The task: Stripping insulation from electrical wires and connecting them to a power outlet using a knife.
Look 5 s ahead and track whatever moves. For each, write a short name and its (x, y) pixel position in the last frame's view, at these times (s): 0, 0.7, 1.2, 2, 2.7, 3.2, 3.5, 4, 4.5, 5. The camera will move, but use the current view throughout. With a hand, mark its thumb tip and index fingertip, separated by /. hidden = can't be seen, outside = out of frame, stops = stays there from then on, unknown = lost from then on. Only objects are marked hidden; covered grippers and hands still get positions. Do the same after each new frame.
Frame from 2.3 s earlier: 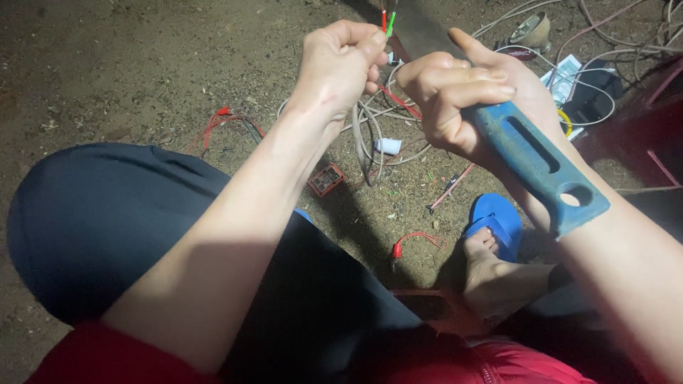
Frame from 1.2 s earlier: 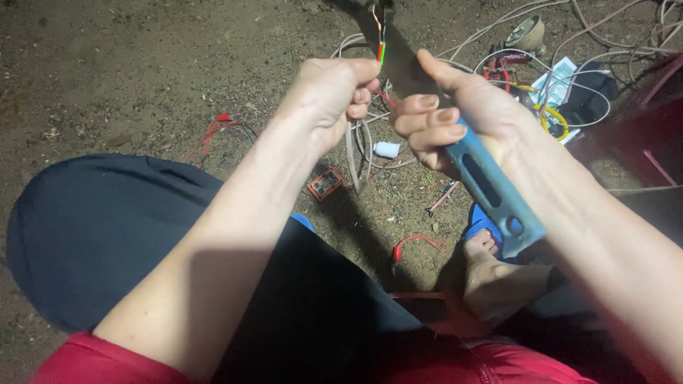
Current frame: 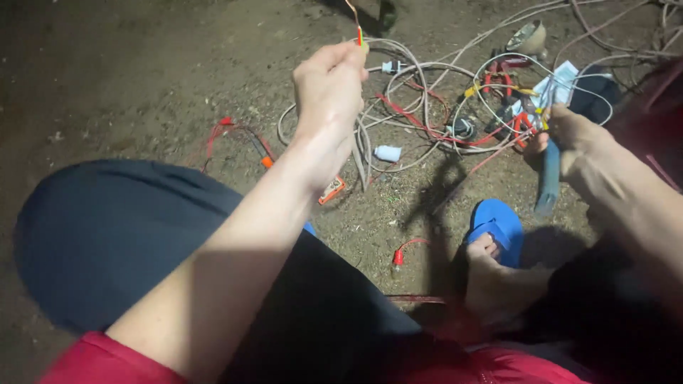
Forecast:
knife with blue handle: (551, 144) (559, 163) (557, 175) (554, 174) (542, 190) (578, 139) (569, 142) (497, 141) stops
grey cable with red and green wires: (360, 144) (356, 148) (354, 151) (356, 151) (358, 157) (358, 162) (365, 159) (354, 164) (369, 153) (391, 142)
left hand: (360, 52)/(360, 42) (370, 61)/(374, 58) (374, 66)/(375, 67) (373, 76)/(379, 73) (372, 84)/(378, 84) (380, 87)/(385, 89) (387, 84)/(394, 86) (388, 99)/(395, 109) (389, 89)/(387, 100) (395, 58)/(400, 66)
right hand: (551, 100)/(541, 114) (554, 118)/(548, 146) (533, 129)/(539, 142) (533, 144)/(535, 151) (524, 177)/(531, 184) (554, 148)/(579, 129) (547, 125)/(637, 93) (392, 83)/(389, 82) (390, 108)/(393, 106) (402, 82)/(401, 82)

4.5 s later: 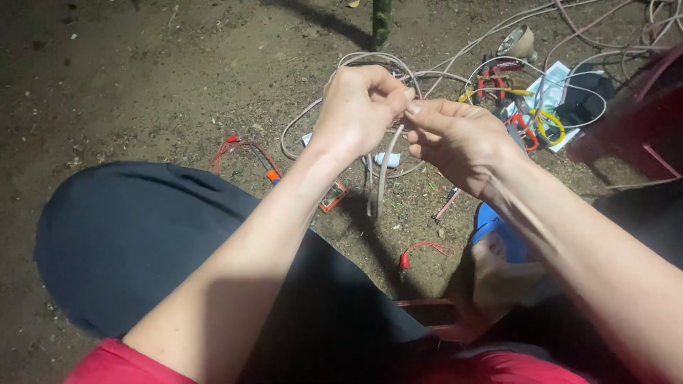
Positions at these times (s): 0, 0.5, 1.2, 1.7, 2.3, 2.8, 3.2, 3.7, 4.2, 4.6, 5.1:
grey cable with red and green wires: (387, 155) (408, 144) (417, 140) (422, 141) (434, 148) (428, 150) (429, 153) (430, 156) stops
left hand: (408, 93)/(406, 103) (416, 63)/(420, 70) (398, 55)/(400, 71) (401, 62)/(394, 76) (405, 72)/(405, 64) (401, 69)/(404, 69) (403, 68)/(404, 67) (403, 75)/(409, 84) (408, 75)/(407, 94) (408, 79)/(408, 91) (402, 83)/(404, 92)
right hand: (409, 111)/(411, 110) (420, 87)/(418, 87) (401, 88)/(393, 91) (396, 88)/(401, 93) (406, 78)/(406, 96) (412, 74)/(397, 95) (417, 75)/(400, 95) (414, 83)/(400, 102) (410, 89)/(398, 109) (411, 89)/(402, 109) (406, 93)/(393, 110)

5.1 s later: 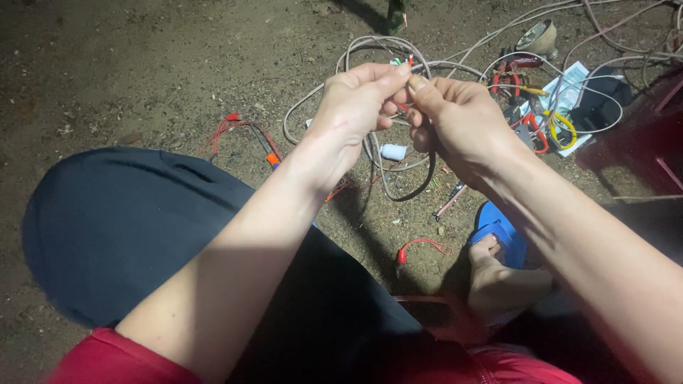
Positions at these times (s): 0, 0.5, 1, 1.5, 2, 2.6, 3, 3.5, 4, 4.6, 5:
grey cable with red and green wires: (432, 151) (432, 153) (432, 180) (423, 188) (446, 160) (440, 162) (440, 160) (437, 160) (436, 160) (436, 159) (428, 158)
left hand: (406, 70)/(407, 80) (422, 59)/(391, 93) (402, 84)/(390, 114) (396, 92)/(391, 124) (408, 79)/(407, 98) (404, 83)/(407, 91) (406, 80)/(405, 92) (408, 71)/(407, 90) (397, 73)/(399, 86) (400, 73)/(404, 90) (393, 71)/(395, 87)
right hand: (410, 81)/(395, 99) (407, 83)/(410, 110) (400, 106)/(409, 123) (397, 109)/(406, 131) (419, 97)/(413, 110) (408, 98)/(405, 102) (408, 100)/(408, 103) (404, 100)/(403, 94) (405, 106)/(401, 104) (404, 101)/(402, 105) (395, 100)/(391, 97)

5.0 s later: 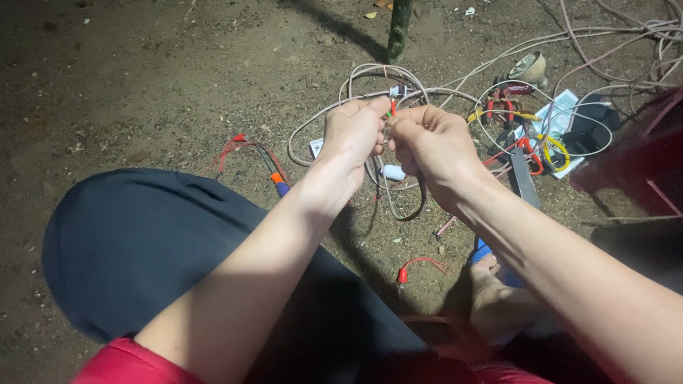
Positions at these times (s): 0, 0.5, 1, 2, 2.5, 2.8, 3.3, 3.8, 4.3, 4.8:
grey cable with red and green wires: (422, 181) (419, 184) (418, 183) (426, 184) (431, 156) (410, 151) (388, 132) (367, 163) (369, 162) (405, 122)
left hand: (388, 101)/(390, 116) (390, 105)/(392, 118) (386, 103)/(389, 117) (388, 105)/(388, 117) (417, 118)/(425, 129) (416, 101)/(424, 112) (406, 90)/(414, 99) (407, 66)/(413, 86) (399, 48)/(416, 83) (419, 71)/(432, 80)
right hand: (390, 128)/(386, 125) (390, 130)/(386, 129) (388, 129)/(384, 128) (394, 134)/(390, 137) (418, 103)/(427, 106) (412, 94)/(416, 96) (418, 77)/(403, 77) (413, 75)/(409, 70) (410, 60)/(403, 55) (429, 29)/(401, 37)

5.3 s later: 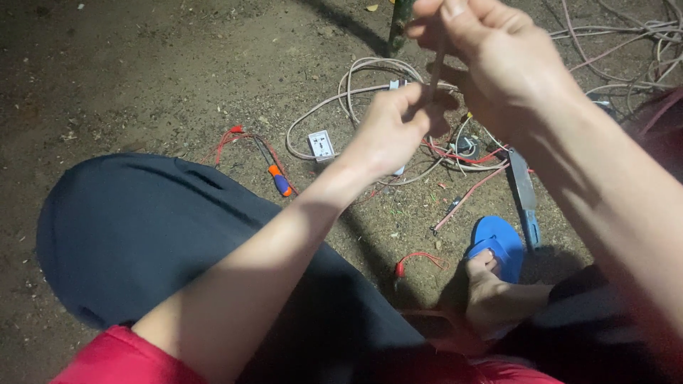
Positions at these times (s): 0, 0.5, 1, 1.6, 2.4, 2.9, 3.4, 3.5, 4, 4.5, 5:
grey cable with red and green wires: (432, 85) (441, 111) (422, 116) (453, 137) (415, 112) (415, 108) (421, 96) (423, 94) (414, 108) (426, 102) (435, 100)
left hand: (431, 113)/(456, 101) (431, 147)/(430, 153) (354, 122)/(363, 129) (397, 160)/(399, 138) (419, 124)/(429, 126) (417, 115)/(423, 118) (424, 103)/(421, 119) (430, 109)/(421, 124) (423, 117)/(423, 127) (427, 119)/(411, 140) (433, 115)/(419, 141)
right hand: (444, 4)/(425, 14) outside/(504, 17) (535, 85)/(542, 65) (514, 71)/(514, 66) (420, 100)/(400, 102) (418, 87)/(395, 86) (428, 70)/(396, 69) (428, 67)/(396, 68) (447, 55)/(420, 66) (461, 50)/(436, 68) (473, 43)/(448, 63)

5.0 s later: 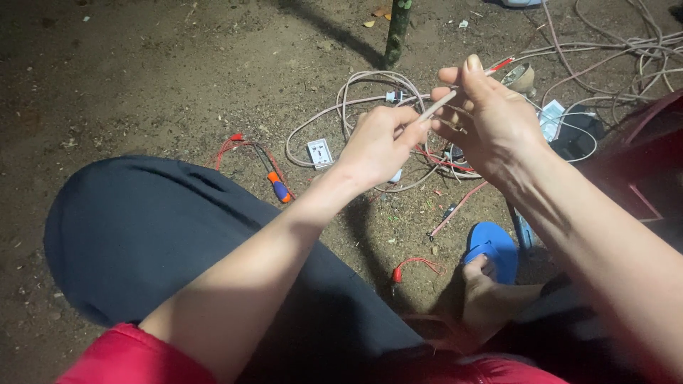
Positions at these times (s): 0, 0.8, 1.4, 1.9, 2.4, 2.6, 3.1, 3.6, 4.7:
grey cable with red and green wires: (432, 109) (436, 110) (430, 127) (436, 157) (450, 158) (433, 144) (454, 143) (430, 141) (426, 146)
left hand: (431, 123)/(417, 148) (435, 119)/(437, 141) (419, 75)/(414, 60) (423, 51)/(431, 56) (399, 64)/(383, 64) (427, 61)/(412, 50) (461, 67)/(461, 62) (429, 54)/(427, 60) (416, 71)/(411, 74)
right hand: (467, 57)/(444, 75) (456, 76)/(439, 73) (452, 59)/(438, 46) (422, 85)/(409, 94) (420, 91)/(406, 95) (423, 86)/(411, 91) (473, 57)/(459, 38) (444, 79)/(431, 70) (418, 87)/(425, 93)

